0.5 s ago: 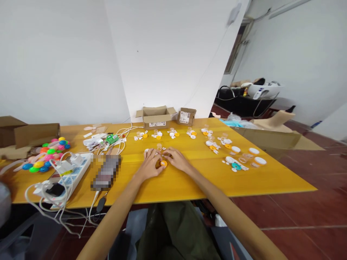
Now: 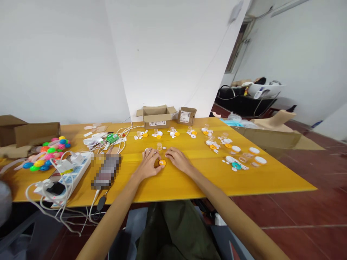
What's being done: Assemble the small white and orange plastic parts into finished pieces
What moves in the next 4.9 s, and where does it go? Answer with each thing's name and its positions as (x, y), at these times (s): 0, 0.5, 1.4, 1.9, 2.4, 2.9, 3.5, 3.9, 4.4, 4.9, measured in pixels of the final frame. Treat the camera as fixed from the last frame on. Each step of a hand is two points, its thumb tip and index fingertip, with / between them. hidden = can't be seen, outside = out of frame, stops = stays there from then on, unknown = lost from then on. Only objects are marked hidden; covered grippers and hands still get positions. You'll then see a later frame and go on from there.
left hand: (162, 166)/(161, 162) (164, 167)/(161, 162) (164, 166)/(162, 164) (164, 166)/(162, 164) (164, 165)/(162, 163) (163, 165)/(162, 163) (162, 165)/(162, 165) (163, 165)/(163, 164) (161, 165)/(162, 160) (156, 159)/(160, 162)
right hand: (166, 156)/(163, 158) (167, 158)/(165, 161) (164, 161)/(162, 165) (165, 162)/(162, 165) (165, 161)/(163, 162) (164, 164)/(162, 162) stops

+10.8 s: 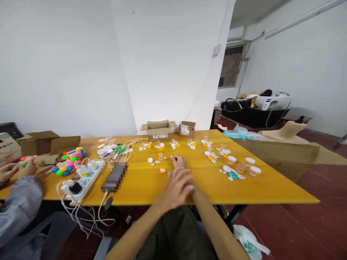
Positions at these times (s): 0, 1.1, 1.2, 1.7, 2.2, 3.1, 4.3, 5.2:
white round plastic cap: (150, 160) (150, 160) (150, 160) (150, 160) (152, 160) (169, 166) (165, 165) (162, 169)
left hand: (191, 187)/(195, 180) outside (223, 234)/(232, 224) (149, 163)/(151, 157) (152, 162)/(152, 159) (165, 175)/(165, 169) (165, 175)/(163, 171) (167, 175)/(164, 172)

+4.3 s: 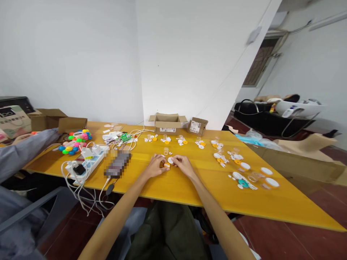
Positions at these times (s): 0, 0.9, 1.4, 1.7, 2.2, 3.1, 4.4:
right hand: (169, 158)/(171, 164) (165, 162)/(167, 166) (165, 163)/(165, 167) (166, 164)/(165, 167) (166, 165)/(166, 165) (166, 162)/(167, 162) (167, 162)/(167, 159)

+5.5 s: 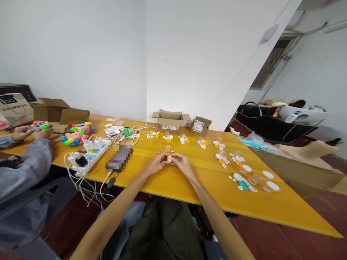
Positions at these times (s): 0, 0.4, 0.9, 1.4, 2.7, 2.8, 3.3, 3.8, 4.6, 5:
left hand: (169, 162)/(171, 159) (168, 163)/(171, 160) (169, 163)/(169, 160) (170, 163)/(168, 160) (171, 162)/(165, 156) (171, 163)/(165, 156) (171, 162)/(167, 157) stops

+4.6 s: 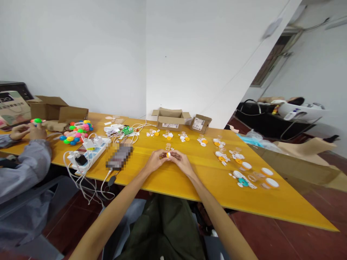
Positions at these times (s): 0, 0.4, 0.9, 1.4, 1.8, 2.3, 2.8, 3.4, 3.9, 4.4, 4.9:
left hand: (171, 159)/(170, 155) (169, 160)/(169, 154) (170, 159)/(169, 155) (169, 162)/(168, 155) (161, 157)/(164, 152) (156, 154)/(161, 150) (161, 153)/(163, 151) (163, 152)/(163, 152) (162, 146)/(162, 146) (164, 148)/(166, 147) (168, 151)/(168, 147)
right hand: (168, 157)/(166, 154) (168, 157)/(167, 155) (167, 158)/(167, 154) (166, 159)/(165, 157) (167, 159)/(165, 156) (170, 156)/(167, 155) (176, 154)/(172, 152) (170, 150)/(167, 150) (172, 149)/(169, 151) (168, 149)/(164, 149) (168, 148)/(166, 148)

